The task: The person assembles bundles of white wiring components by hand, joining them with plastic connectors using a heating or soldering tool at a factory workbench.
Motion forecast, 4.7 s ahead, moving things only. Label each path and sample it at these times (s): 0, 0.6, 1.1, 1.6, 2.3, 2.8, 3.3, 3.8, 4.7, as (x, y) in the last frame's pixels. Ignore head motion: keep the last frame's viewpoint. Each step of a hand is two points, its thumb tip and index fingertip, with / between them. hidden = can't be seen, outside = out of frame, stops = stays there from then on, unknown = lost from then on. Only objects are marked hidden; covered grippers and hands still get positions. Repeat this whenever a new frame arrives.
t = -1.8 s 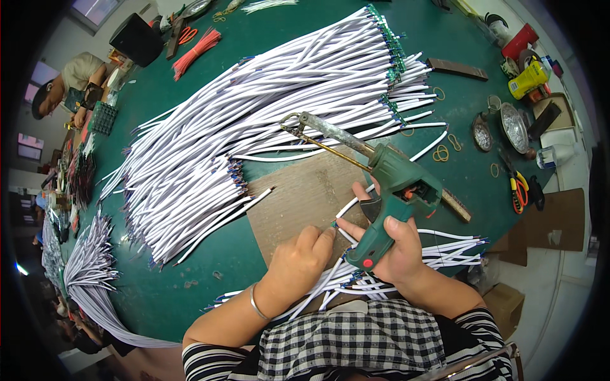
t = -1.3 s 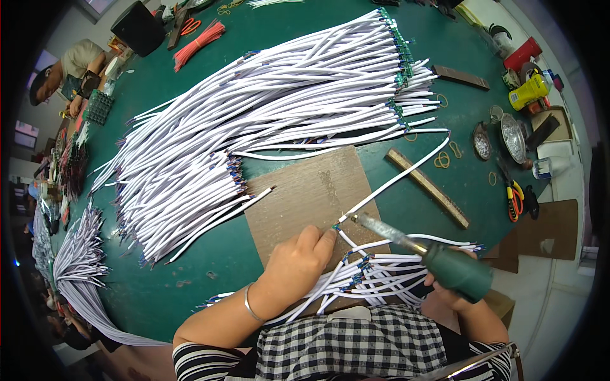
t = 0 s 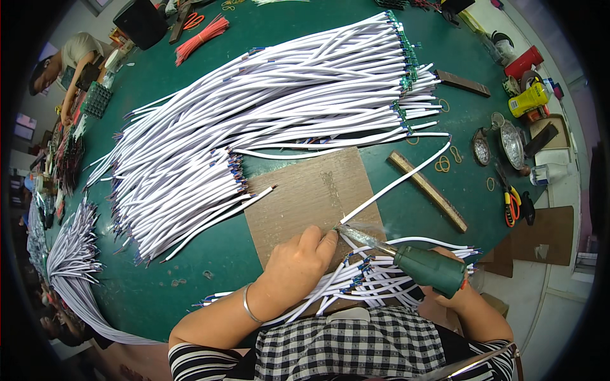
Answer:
green soldering gun: (414, 261) (418, 264) (413, 261) (413, 261) (414, 259) (454, 233) (461, 252) (452, 255) (478, 191)
bundle of joined white cables: (359, 274) (359, 274) (359, 274) (359, 274) (359, 274) (359, 274) (362, 276) (369, 281) (381, 282)
left hand: (324, 250)/(330, 236) (324, 249)/(331, 236) (324, 249)/(331, 236) (324, 249)/(331, 236) (324, 248)/(331, 238) (324, 248)/(330, 237) (327, 262)/(339, 247) (334, 285)/(338, 233) (333, 274)/(351, 227)
right hand: (416, 280)/(412, 259) (417, 285)/(418, 259) (419, 277)/(413, 256) (416, 280)/(411, 261) (417, 283)/(418, 256) (444, 266)/(443, 238) (456, 279)/(448, 255) (453, 274)/(440, 253) (469, 207)/(454, 184)

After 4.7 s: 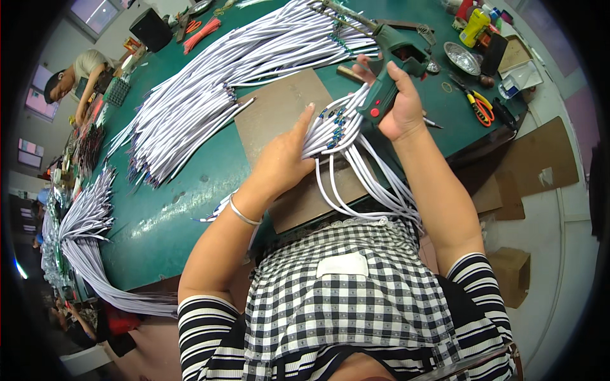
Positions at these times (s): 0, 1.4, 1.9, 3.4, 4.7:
green soldering gun: (392, 52) (390, 17) (478, 24) (361, 90) (389, 94)
bundle of joined white cables: (334, 129) (343, 108) (360, 78) (254, 111) (300, 149)
left hand: (307, 160)/(309, 108) (375, 160)/(385, 133) (398, 97)/(409, 71) (280, 107)/(280, 102) (231, 119)/(235, 128)
right hand: (390, 65)/(373, 56) (399, 25)/(367, 23) (483, 15)/(447, 2) (367, 101)/(344, 96) (388, 109)/(370, 100)

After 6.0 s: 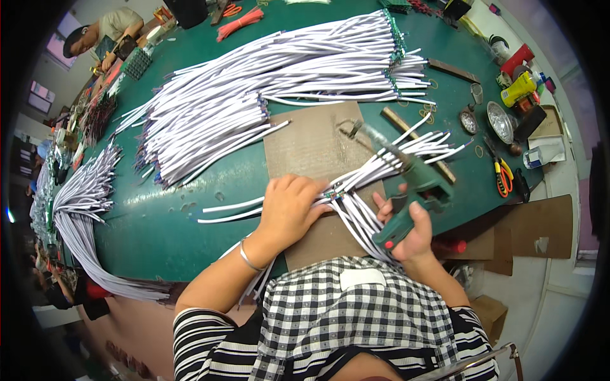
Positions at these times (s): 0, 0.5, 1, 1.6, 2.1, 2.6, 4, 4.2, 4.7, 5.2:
green soldering gun: (416, 177) (432, 194) (416, 159) (400, 169) (410, 163) (424, 241) (425, 244) (439, 231) (441, 233) (433, 235)
bundle of joined white cables: (332, 193) (354, 178) (353, 175) (352, 178) (350, 177) (349, 183) (350, 183) (353, 185) (359, 185) (362, 185)
left hand: (328, 214)/(325, 179) (327, 197)/(332, 171) (337, 190)/(341, 177) (341, 189)/(341, 184) (329, 198)/(339, 186) (326, 201)/(341, 187) (329, 200)/(339, 186) (328, 201)/(338, 187) (350, 206)/(355, 196) (340, 198)/(349, 189)
right hand: (415, 206)/(400, 186) (425, 221)/(414, 198) (415, 189)/(395, 163) (390, 205)/(370, 176) (406, 195)/(384, 170) (410, 262)/(411, 242) (408, 265)/(413, 240) (427, 248)/(422, 228) (430, 251)/(425, 229) (420, 257)/(419, 234)

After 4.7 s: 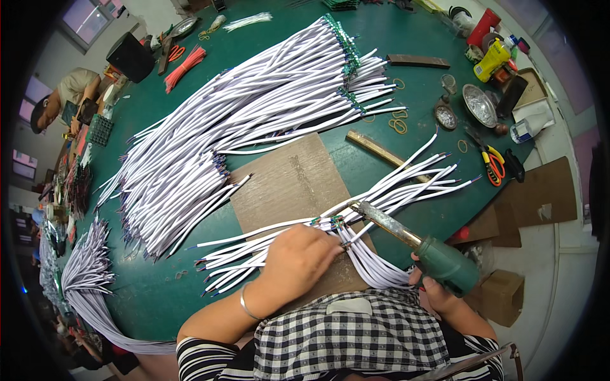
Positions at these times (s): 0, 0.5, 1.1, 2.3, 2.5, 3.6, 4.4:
green soldering gun: (434, 256) (425, 257) (382, 206) (412, 268) (412, 269) (429, 256) (410, 256)
left hand: (331, 250)/(334, 241) (321, 242)/(327, 233) (322, 243)/(334, 231) (330, 236)/(331, 230) (331, 235)/(331, 230) (317, 249)/(322, 239) (317, 253)/(324, 237)
right hand: (423, 279)/(416, 254) (414, 283)/(410, 259) (375, 238)/(371, 185) (407, 293)/(404, 273) (407, 293)/(408, 267) (429, 277)/(424, 257) (418, 280)/(416, 253)

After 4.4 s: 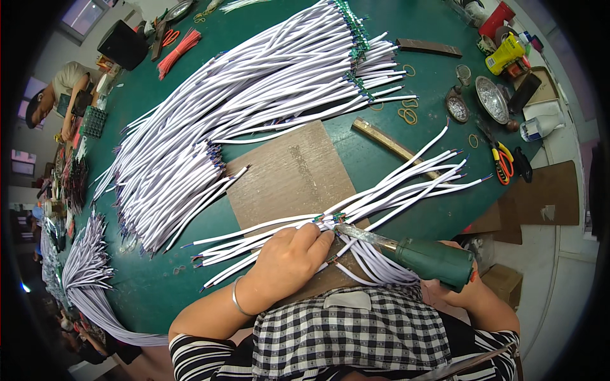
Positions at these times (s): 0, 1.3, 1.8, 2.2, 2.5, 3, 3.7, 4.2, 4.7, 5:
green soldering gun: (416, 256) (412, 204) (375, 191) (365, 199) (373, 198) (404, 261) (396, 261) (427, 253) (437, 255) (426, 222)
bundle of joined white cables: (335, 227) (334, 224) (330, 224) (329, 225) (329, 223) (332, 225) (333, 225) (336, 224) (344, 229) (346, 233)
left hand: (319, 250)/(327, 234) (305, 231)/(305, 222) (313, 229)/(317, 221) (312, 232)/(311, 224) (304, 241)/(312, 228) (305, 241)/(312, 228) (307, 242)/(312, 228) (305, 243)/(312, 228) (319, 241)/(319, 232) (322, 241)/(321, 232)
right hand: (422, 282)/(422, 255) (406, 250)/(391, 202) (369, 236)/(355, 179) (360, 243)/(351, 180) (369, 247)/(355, 190) (403, 283)/(402, 266) (396, 287)/(396, 259) (409, 277)/(415, 249) (422, 277)/(413, 247) (415, 258)/(400, 214)

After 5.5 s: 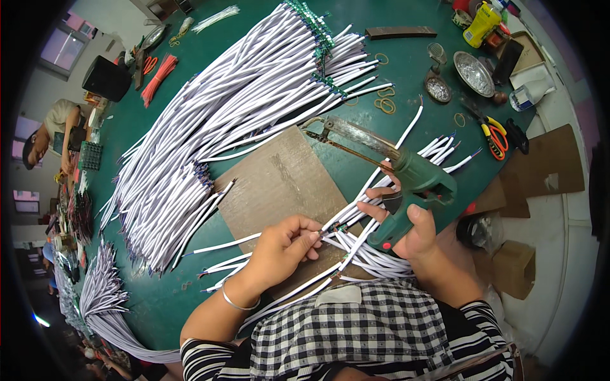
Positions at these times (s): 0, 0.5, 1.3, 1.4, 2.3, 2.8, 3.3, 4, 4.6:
green soldering gun: (411, 175) (400, 192) (382, 199) (379, 198) (420, 264) (410, 260) (410, 259) (411, 259) (436, 242)
left hand: (314, 235)/(319, 231) (329, 251)/(332, 246) (317, 232)/(317, 226) (319, 234)/(320, 230) (310, 247)/(324, 230) stops
right hand: (409, 207)/(392, 170) (399, 228)/(381, 186) (377, 238)/(356, 193) (375, 238)/(355, 196) (416, 290)/(413, 268) (410, 286)/(408, 264) (409, 285)/(410, 263) (411, 281)/(408, 267) (419, 271)/(417, 244)

